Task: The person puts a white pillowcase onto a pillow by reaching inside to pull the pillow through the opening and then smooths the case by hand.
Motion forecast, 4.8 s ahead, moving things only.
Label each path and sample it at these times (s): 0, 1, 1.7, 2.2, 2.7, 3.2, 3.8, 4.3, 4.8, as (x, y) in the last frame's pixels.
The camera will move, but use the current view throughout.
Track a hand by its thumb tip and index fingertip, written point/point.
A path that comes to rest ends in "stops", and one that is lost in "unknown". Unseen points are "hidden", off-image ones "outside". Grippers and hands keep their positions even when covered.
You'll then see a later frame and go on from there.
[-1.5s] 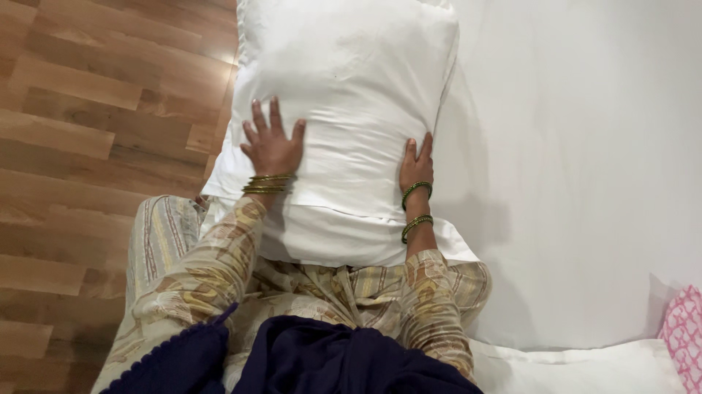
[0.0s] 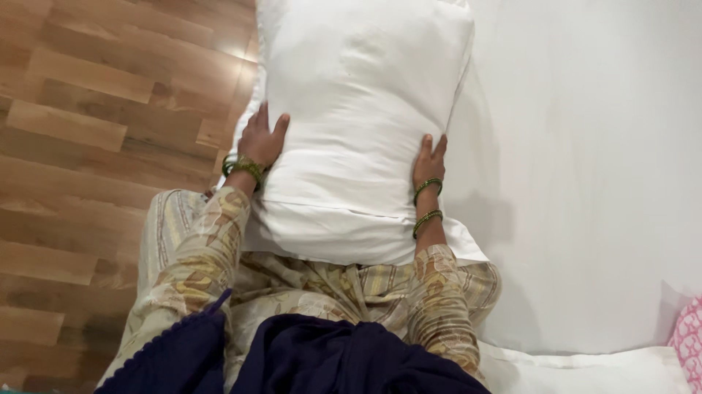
pillow in white pillowcase: (356, 118) (337, 158) (336, 156) (342, 158) (341, 154) (333, 159) stops
left hand: (288, 118)/(263, 100) (329, 191)/(327, 189) (385, 244)/(388, 214) (361, 179)/(365, 166) (377, 193)/(372, 187) (395, 183)/(387, 180) (348, 175)/(339, 169) (252, 172)/(250, 176) (260, 184)/(254, 181)
right hand: (428, 137)/(444, 138) (379, 206)/(381, 190) (397, 192)/(395, 183) (388, 201)/(387, 193) (421, 191)/(425, 184) (431, 189)/(436, 185) (400, 207)/(407, 209) (345, 213)/(357, 198) (298, 201)/(295, 197)

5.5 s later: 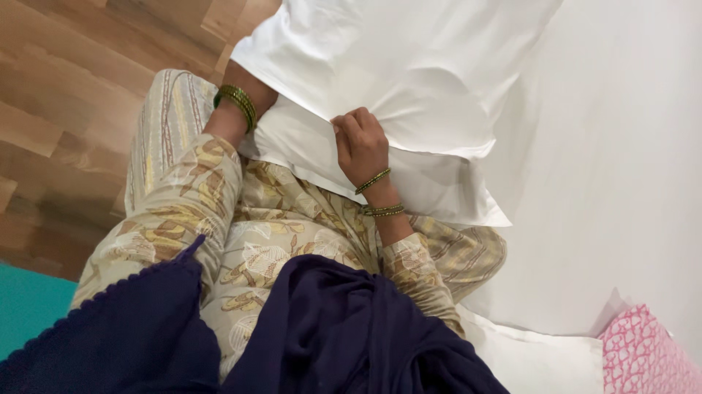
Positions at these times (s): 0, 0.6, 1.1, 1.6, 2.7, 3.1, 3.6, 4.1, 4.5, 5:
pillow in white pillowcase: (404, 60) (400, 49) (398, 54) (396, 53) (391, 78) (396, 78) (402, 73) (462, 89) (429, 148) (460, 169)
left hand: (285, 58)/(283, 43) (281, 74)/(267, 77) (250, 77)/(250, 73) (255, 85)/(248, 78) (252, 83)/(250, 78) (257, 82)/(252, 78) (234, 45)/(237, 30) (347, 71)/(355, 1) (330, 223)/(344, 196) (428, 222)/(433, 216)
right hand: (340, 126)/(337, 123) (347, 125)/(345, 122) (347, 131)/(342, 128) (451, 146)/(454, 117) (493, 144)/(508, 146) (487, 172)/(494, 170) (494, 171)/(487, 170) (561, 181)/(576, 170) (551, 234)/(564, 222) (524, 250)/(529, 242)

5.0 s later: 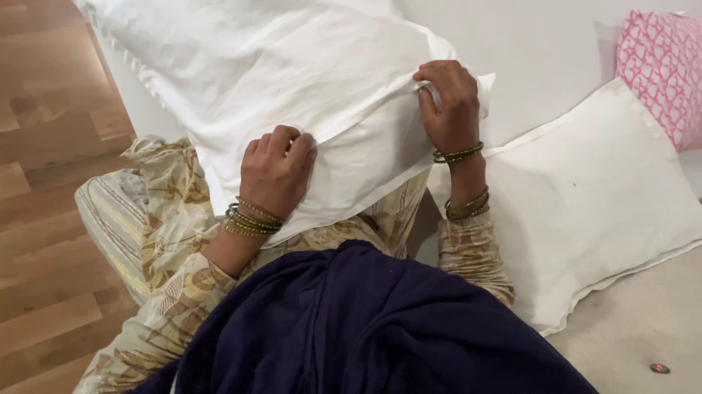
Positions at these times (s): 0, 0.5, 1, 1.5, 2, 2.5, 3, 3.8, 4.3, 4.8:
pillow in white pillowcase: (291, 82) (256, 81) (272, 106) (233, 112) (218, 104) (217, 102) (227, 100) (250, 113) (258, 118) (270, 112)
left hand: (311, 151)/(308, 144) (300, 171)/(295, 168) (240, 203)/(229, 195) (228, 211)/(206, 199) (213, 206)/(208, 198) (211, 215)/(203, 210) (222, 238)/(224, 229) (269, 208)/(270, 202) (313, 167)/(310, 158) (328, 176)/(335, 164)
right hand: (424, 90)/(419, 80) (401, 102)/(394, 91) (309, 167)/(299, 153) (280, 165)/(266, 159) (255, 178)/(248, 178) (261, 180)/(252, 181) (276, 189)/(268, 187) (309, 181)/(301, 180) (361, 128)/(348, 121) (373, 145)/(367, 142)

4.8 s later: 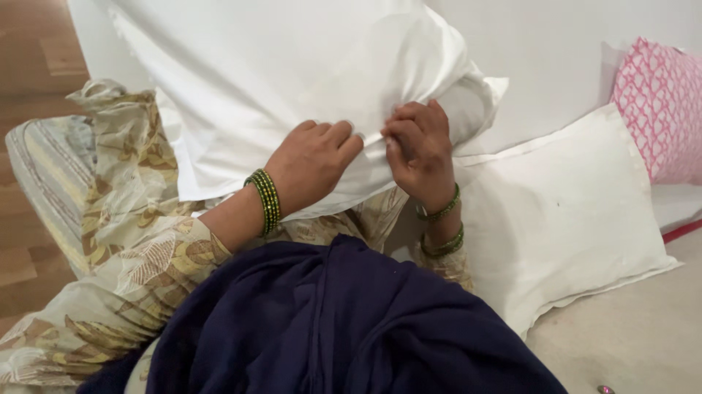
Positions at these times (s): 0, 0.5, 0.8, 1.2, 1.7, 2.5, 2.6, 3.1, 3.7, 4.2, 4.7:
pillow in white pillowcase: (296, 77) (276, 59) (271, 60) (271, 58) (269, 61) (266, 62) (262, 64) (262, 81) (257, 79) (231, 76) (244, 68)
left hand: (341, 159)/(351, 148) (403, 106)/(417, 85) (424, 90)/(420, 87) (418, 89)/(422, 85) (418, 89)/(422, 87) (320, 137)/(321, 125) (315, 138)/(319, 125) (271, 156)/(269, 152) (261, 179)/(260, 177) (156, 183)/(160, 175) (179, 202)/(190, 197)
right hand: (393, 137)/(390, 133) (469, 59)/(477, 42) (464, 51)/(475, 33) (490, 42)/(497, 31) (474, 26)/(471, 14) (463, 92)/(457, 79) (465, 91)/(465, 71) (399, 111)/(396, 93) (365, 139)/(360, 133) (255, 158)/(245, 152) (262, 181)/(254, 180)

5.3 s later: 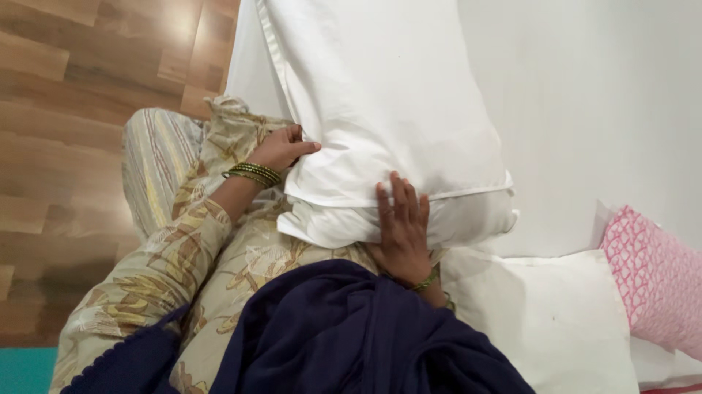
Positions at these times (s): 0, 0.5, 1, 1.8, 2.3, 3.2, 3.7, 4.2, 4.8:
pillow in white pillowcase: (389, 104) (530, 87) (353, 113) (335, 118) (348, 126) (373, 154) (386, 155) (367, 128) (339, 108)
left hand: (319, 150)/(311, 150) (550, 32)/outside unknown
right hand: (363, 242)/(374, 191) (566, 190)/(566, 148) (493, 87)/(484, 92) (429, 83)/(442, 79) (437, 129)/(435, 113) (416, 255)/(419, 249) (405, 234)/(407, 230) (333, 198)/(330, 168) (332, 23)/outside

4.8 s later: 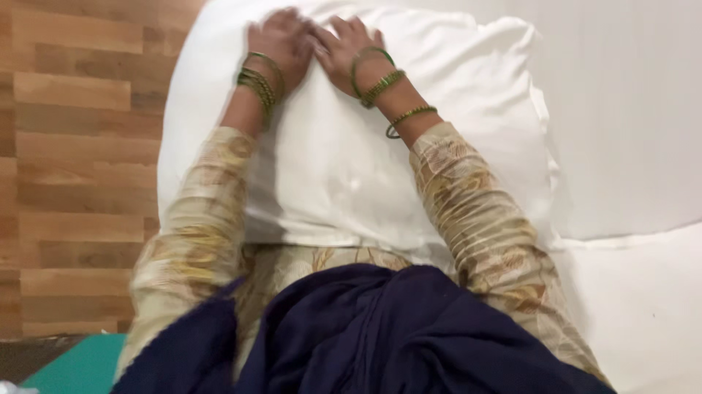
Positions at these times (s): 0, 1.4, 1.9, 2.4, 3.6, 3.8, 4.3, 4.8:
pillow in white pillowcase: (353, 129) (351, 129) (376, 118) (377, 111) (405, 90) (395, 92) (396, 90) (390, 93)
left hand: (306, 46)/(302, 25) (297, 6)/(277, 1) (228, 24)/(208, 27) (352, 60)/(337, 29) (318, 92)/(296, 62) (249, 78)/(230, 72) (394, 92)/(393, 63) (295, 80)/(268, 53)
right hand: (315, 52)/(312, 23) (451, 38)/(465, 39) (459, 12)/outside (445, 65)/(462, 49) (482, 103)/(508, 81) (528, 122)/(557, 108) (403, 105)/(409, 74) (484, 105)/(505, 88)

